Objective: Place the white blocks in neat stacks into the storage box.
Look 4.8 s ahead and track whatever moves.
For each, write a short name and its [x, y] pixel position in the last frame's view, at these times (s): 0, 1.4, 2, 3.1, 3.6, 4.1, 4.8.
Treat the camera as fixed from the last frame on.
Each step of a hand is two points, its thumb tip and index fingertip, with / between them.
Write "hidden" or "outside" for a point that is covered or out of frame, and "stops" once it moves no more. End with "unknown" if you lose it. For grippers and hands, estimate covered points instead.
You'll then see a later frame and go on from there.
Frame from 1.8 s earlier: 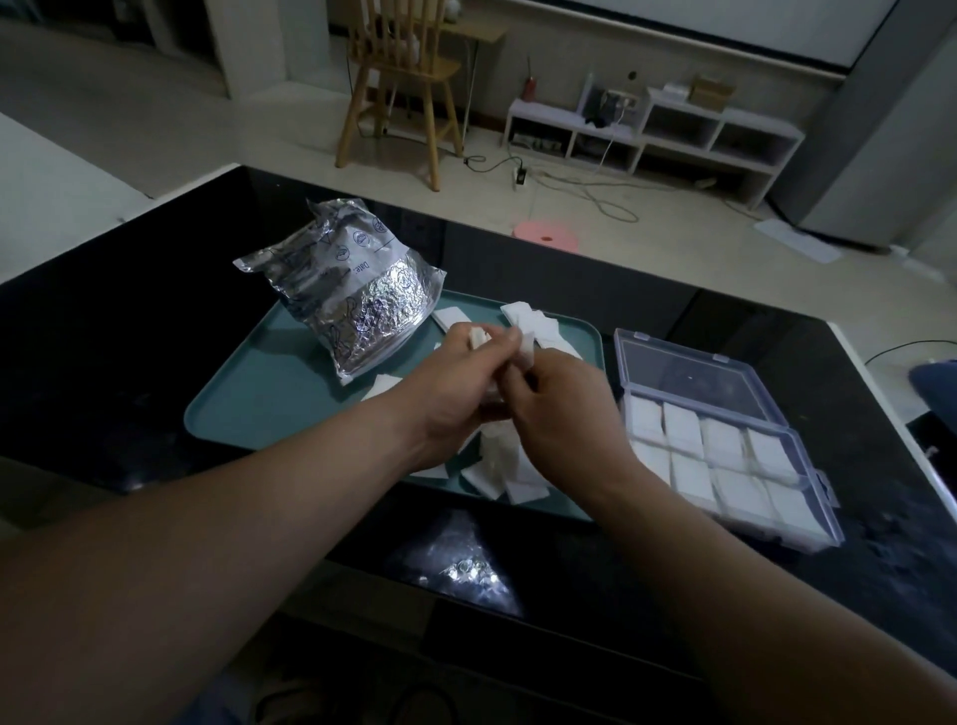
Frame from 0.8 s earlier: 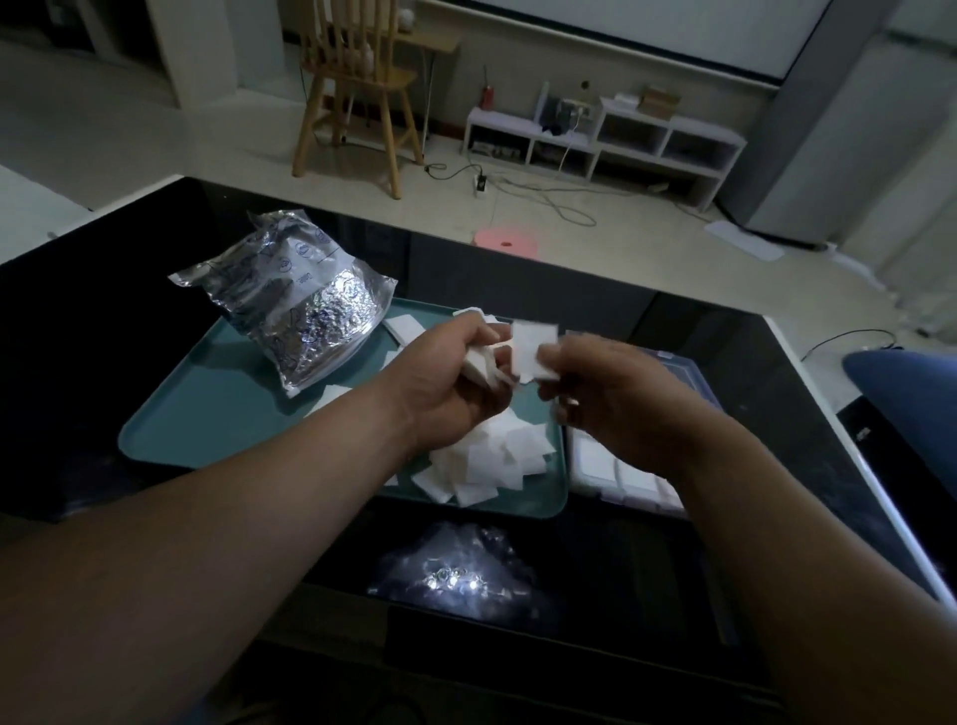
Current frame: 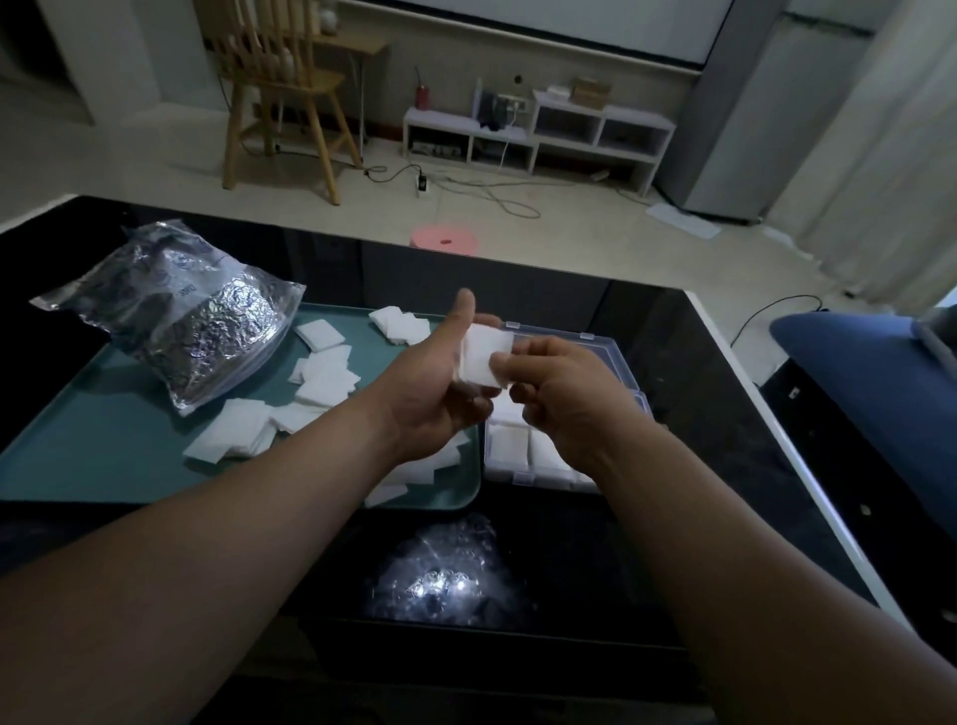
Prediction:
stack of white square pads: [480, 363] [468, 397] [483, 378] [508, 390] [510, 400] [506, 401] hidden
left hand: [474, 298]/[503, 330] [471, 327]/[520, 381] [479, 360]/[507, 358] [487, 391]/[508, 365] [494, 388]/[500, 378] [496, 377]/[498, 368] [336, 318]/[344, 287]
right hand: [496, 366]/[499, 363] [453, 442]/[478, 391] [504, 359]/[504, 367] [525, 395]/[529, 393] [526, 399]/[530, 401] [518, 377]/[515, 382] [387, 335]/[412, 311]

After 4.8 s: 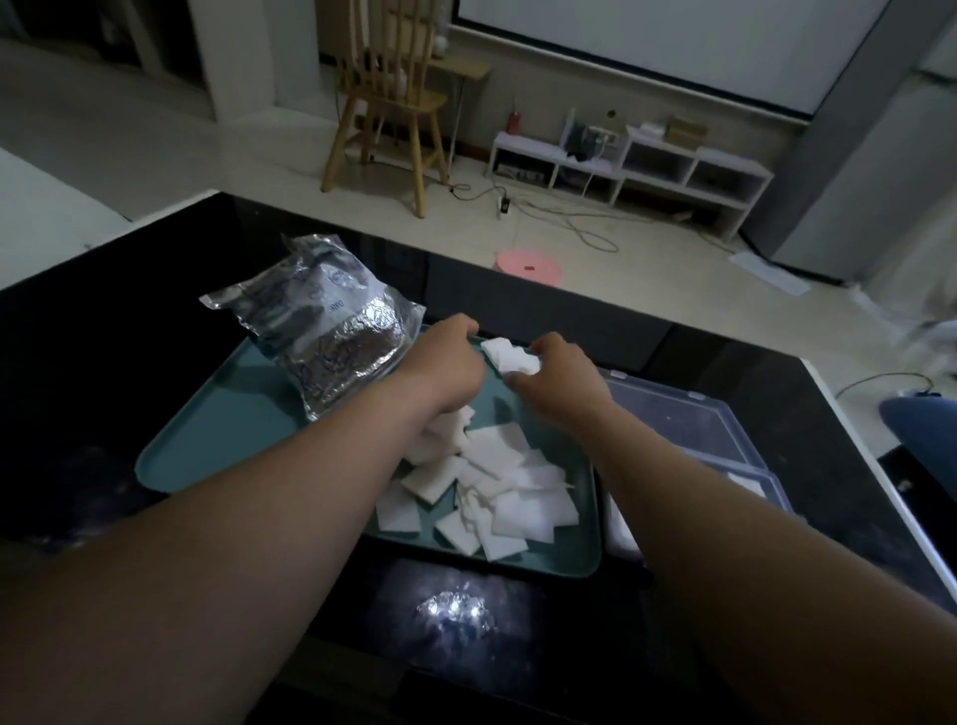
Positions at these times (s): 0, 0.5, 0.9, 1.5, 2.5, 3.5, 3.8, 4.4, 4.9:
stack of white square pads: [511, 357] [505, 386] [500, 372] [520, 385] [506, 399] [451, 388] [460, 412] [473, 399] [482, 420]
left hand: [465, 350]/[472, 318] [480, 365]/[483, 341] [468, 370]/[472, 352] [519, 356]/[528, 376] [474, 387]/[495, 374] [483, 378]/[477, 363] [467, 387]/[485, 381] [509, 384]/[506, 384] [503, 375]/[518, 386]
right hand: [505, 372]/[530, 349] [496, 395]/[506, 373] [503, 379]/[515, 380] [514, 380]/[489, 391] [534, 398]/[532, 422] [590, 383]/[574, 391] [533, 444]/[548, 419] [541, 408]/[542, 401] [481, 449]/[497, 413]

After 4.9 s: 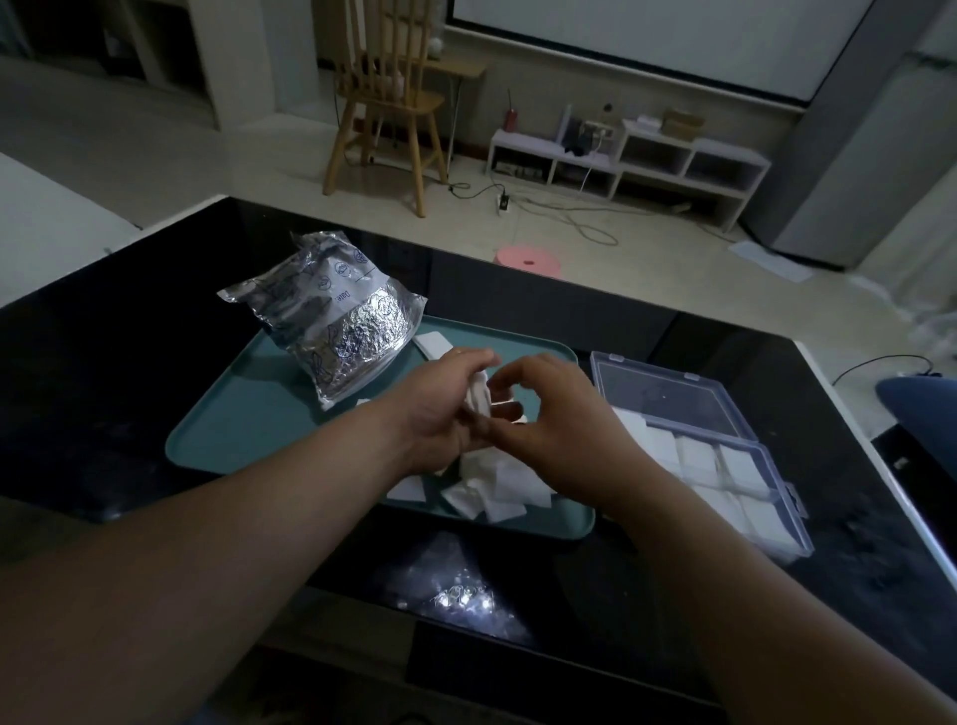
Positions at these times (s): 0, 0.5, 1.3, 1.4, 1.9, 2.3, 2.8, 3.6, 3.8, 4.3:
stack of white square pads: [478, 395] [462, 391] [480, 393] [486, 391] [438, 377] [430, 391] [483, 402] [538, 415] [554, 419] [591, 413]
left hand: [497, 353]/[511, 363] [485, 364]/[482, 364] [517, 342]/[509, 358] [520, 342]/[511, 357] [452, 352]/[458, 331] [450, 361]/[451, 351] [502, 359]/[504, 368] [546, 351]/[566, 378] [563, 357]/[603, 403] [583, 385]/[628, 402]
right hand: [478, 419]/[492, 387] [569, 381]/[561, 380] [527, 384]/[519, 397] [511, 383]/[502, 394] [499, 385]/[515, 395] [500, 426]/[499, 408] [525, 370]/[534, 373] [525, 409]/[541, 401] [536, 445]/[564, 413] [575, 446]/[591, 413]

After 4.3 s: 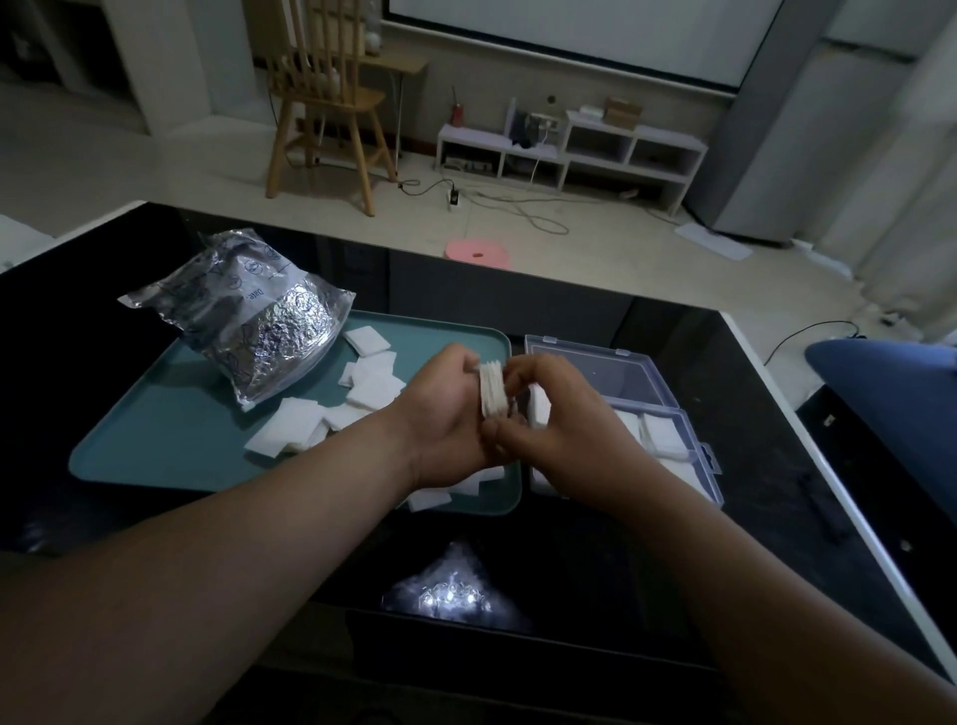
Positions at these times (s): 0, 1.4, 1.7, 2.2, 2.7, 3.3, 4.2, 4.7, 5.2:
stack of white square pads: [492, 389] [597, 414] [597, 417] [586, 414] [573, 411] stops
stack of white square pads: hidden hidden hidden hidden [448, 464] [451, 391] [456, 405] [443, 396] [438, 386]
left hand: [494, 365]/[537, 378] [555, 415]/[569, 402] [580, 417]/[573, 423] [500, 354]/[518, 343] [399, 476]/[419, 431] [419, 417]/[423, 377] [434, 400]/[434, 401] [432, 380]/[451, 386] [413, 375]/[431, 380]
right hand: [487, 424]/[503, 391] [605, 415]/[606, 410] [603, 419]/[606, 418] [552, 369]/[548, 368] [453, 493]/[440, 435] [479, 407]/[477, 413] [462, 379]/[434, 379] [439, 430]/[446, 469] [435, 393]/[460, 405]

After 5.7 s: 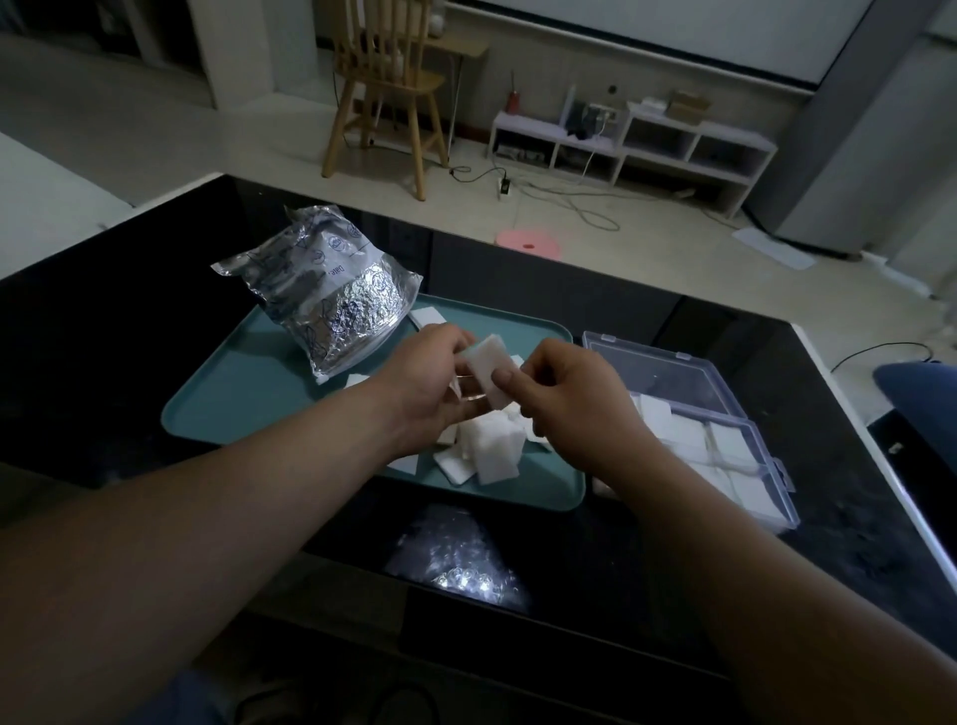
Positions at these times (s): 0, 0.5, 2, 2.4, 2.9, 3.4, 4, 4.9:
stack of white square pads: [484, 371] [430, 373] [490, 409] [460, 385] [466, 388] [437, 371] [440, 378] [489, 373]
left hand: [471, 352]/[487, 346] [442, 346]/[451, 331] [492, 420]/[531, 402] [491, 339]/[507, 363] [484, 317]/[519, 361] [464, 346]/[452, 346] [466, 357]/[464, 355] [497, 346]/[499, 337]
right hand: [500, 368]/[524, 392] [531, 346]/[523, 345] [502, 376]/[507, 399] [539, 345]/[537, 356] [461, 393]/[488, 380] [564, 324]/[557, 335] [515, 393]/[521, 407] [531, 354]/[524, 367]

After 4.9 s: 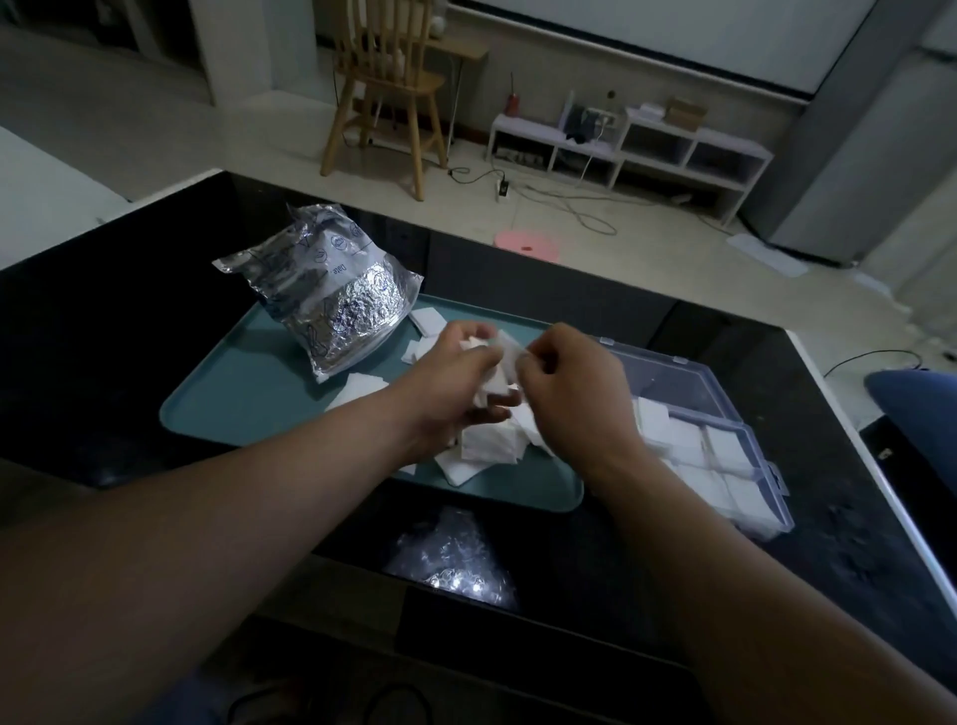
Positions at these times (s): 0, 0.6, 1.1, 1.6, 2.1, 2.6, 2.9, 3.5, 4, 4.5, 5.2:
stack of white square pads: [490, 374] [465, 381] [491, 376] [525, 391] [532, 392] [545, 407] [560, 393] [615, 397] [739, 388] [688, 422] [682, 424]
left hand: [499, 347]/[500, 338] [485, 351]/[501, 341] [542, 350]/[526, 350] [568, 345]/[591, 366] [554, 336]/[591, 366] [574, 339]/[599, 384] [566, 339]/[607, 381] [618, 378]/[638, 371] [667, 373]/[683, 361] [660, 445]/[653, 442] [679, 465]/[691, 425]
right hand: [532, 356]/[525, 368] [527, 436]/[543, 415] [519, 376]/[539, 377] [514, 430]/[545, 387] [523, 418]/[555, 387] [524, 435]/[561, 398] [530, 429]/[577, 394] [621, 401]/[631, 396] [751, 390]/[763, 387] [704, 421]/[710, 417] [694, 418]/[689, 420]

